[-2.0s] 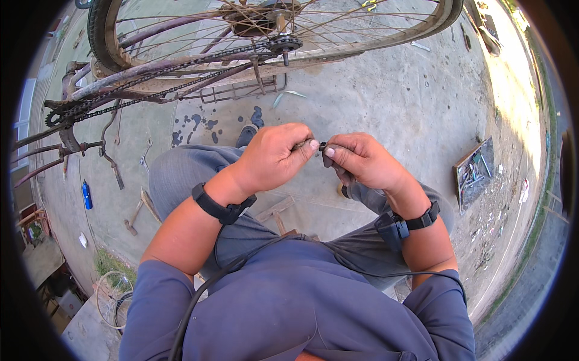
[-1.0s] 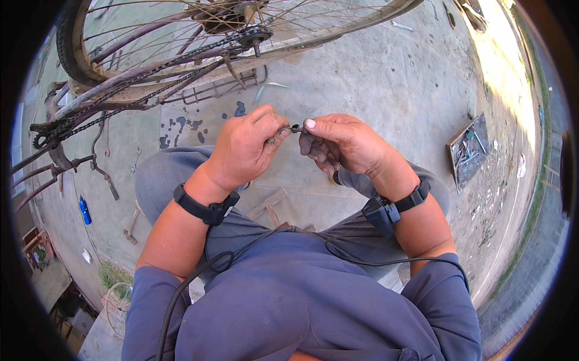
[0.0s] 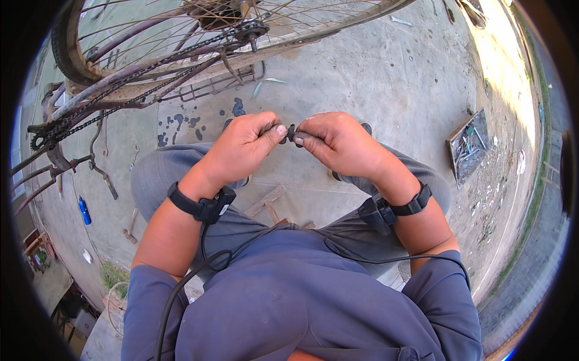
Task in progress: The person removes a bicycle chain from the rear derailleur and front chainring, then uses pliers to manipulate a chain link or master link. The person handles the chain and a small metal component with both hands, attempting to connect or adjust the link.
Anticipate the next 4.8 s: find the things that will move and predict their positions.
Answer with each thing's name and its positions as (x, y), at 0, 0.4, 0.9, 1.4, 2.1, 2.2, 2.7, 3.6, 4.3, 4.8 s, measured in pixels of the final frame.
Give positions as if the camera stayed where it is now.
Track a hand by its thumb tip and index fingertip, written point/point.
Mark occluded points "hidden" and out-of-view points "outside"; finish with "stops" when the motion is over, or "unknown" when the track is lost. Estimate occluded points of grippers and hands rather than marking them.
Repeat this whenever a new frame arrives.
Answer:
small metal chain tensioner bolt: (291, 133) (287, 114) (290, 115) (319, 89) (322, 89) (315, 93) (264, 140) (301, 145) (292, 144) (233, 138)
red-handled screwdriver: hidden (256, 119) (260, 123) (216, 135) (260, 178) (260, 191) (234, 203) (253, 195) (265, 173) (221, 166)
left hand: (282, 129)/(274, 139) (277, 114)/(276, 129) (280, 116)/(282, 128) (205, 78)/(216, 78) (255, 143)/(260, 132) (260, 163)/(264, 141) (237, 213)/(240, 185) (250, 207)/(251, 187) (260, 189)/(264, 170) (219, 183)/(221, 160)
right hand: (299, 141)/(301, 138) (307, 116)/(296, 113) (302, 118)/(292, 107) (336, 89)/(322, 84) (332, 84)/(322, 78) (324, 90)/(315, 83) (271, 137)/(260, 124) (312, 141)/(299, 126) (296, 142)/(291, 127) (232, 136)/(229, 119)

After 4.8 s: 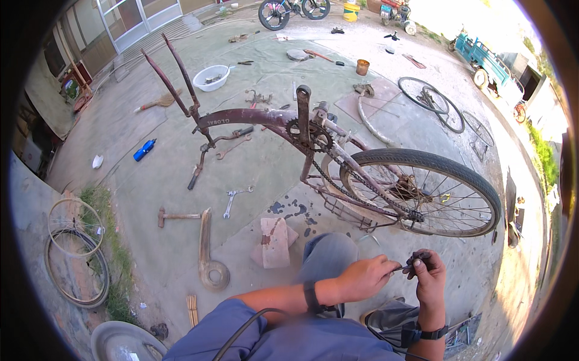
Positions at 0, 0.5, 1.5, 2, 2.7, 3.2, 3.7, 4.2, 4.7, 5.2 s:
small metal chain tensioner bolt: (413, 262) (407, 249) (401, 239) (401, 243) (437, 255) (443, 261) (453, 264) (526, 271) hidden hidden
red-handled screwdriver: (396, 269) (389, 254) (379, 246) (386, 251) (406, 275) (440, 276) (486, 282) (525, 282) hidden hidden
left hand: (387, 275)/(397, 267) (379, 261)/(387, 252) (377, 251)/(380, 236) (384, 256)/(386, 235) (404, 285)/(399, 284) (418, 283)/(411, 284) (451, 271)/(447, 267) (527, 273)/(528, 266) unknown
right hand: (416, 261)/(416, 255) (406, 255)/(405, 247) (397, 243)/(400, 236) (402, 247)/(397, 243) (441, 258)/(430, 255) (447, 264)/(439, 262) (460, 267)/(457, 267) (527, 271)/(522, 275) unknown

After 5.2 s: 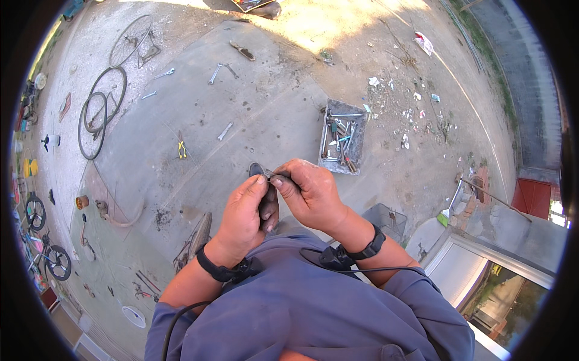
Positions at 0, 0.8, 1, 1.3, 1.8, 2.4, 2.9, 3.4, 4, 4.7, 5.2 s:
small metal chain tensioner bolt: (269, 179) (173, 87) (133, 120) (94, 181) (73, 232) (52, 218) (53, 243) (75, 293) (80, 308) (72, 303) (83, 320)
red-handled screwdriver: (274, 175) (194, 85) (149, 110) (96, 173) (67, 192) (50, 205) (50, 230) (72, 290) (74, 303) (72, 302) (83, 320)
left hand: (259, 177)/(269, 192) (172, 95)/(167, 101) (136, 125)/(136, 132) (95, 184)/(101, 188) (75, 236)/(76, 229) (50, 217)/(52, 223) (52, 244)/(55, 247) (75, 295)/(76, 292) (80, 308)/(82, 311) (72, 304)/(73, 303) (85, 321)/(83, 319)
right hand: (275, 181)/(277, 180) (173, 79)/(180, 87) (129, 112)/(138, 116) (89, 177)/(96, 177) (70, 229)/(71, 228) (50, 215)/(53, 212) (53, 242)/(54, 239) (73, 293)/(74, 290) (80, 309)/(79, 306) (72, 303)/(72, 300) (83, 320)/(82, 318)

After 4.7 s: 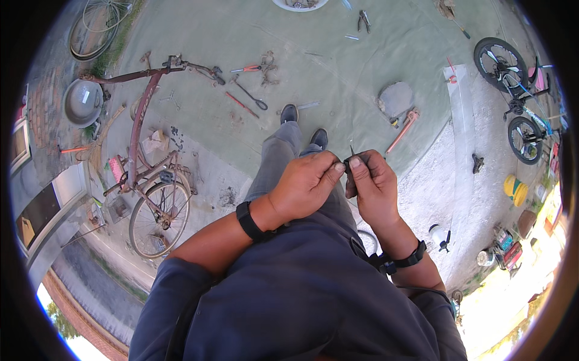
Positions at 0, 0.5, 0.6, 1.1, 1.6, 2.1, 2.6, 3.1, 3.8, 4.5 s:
small metal chain tensioner bolt: (346, 164) (342, 50) (334, 35) (334, 38) (362, 55) (390, 79) (403, 95) (408, 99) (394, 74) (300, 1)
red-handled screwdriver: (353, 159) (348, 47) (340, 31) (350, 59) (373, 75) (393, 91) (409, 106) hidden hidden (317, 3)
left hand: (342, 168)/(331, 172) (332, 43)/(334, 64) (328, 33)/(326, 50) (328, 43)/(324, 36) (361, 56)/(354, 64) (386, 73)/(388, 88) (398, 100)/(400, 91) (405, 101)/(398, 101) (385, 72)/(392, 87) (299, 13)/(291, 1)
right hand: (352, 158)/(348, 167) (347, 47)/(352, 52) (341, 31)/(344, 40) (342, 31)/(341, 45) (369, 51)/(369, 60) (396, 87)/(398, 84) (414, 93)/(405, 102) (419, 98)/(415, 110) (400, 82)/(408, 79) outside/(311, 3)

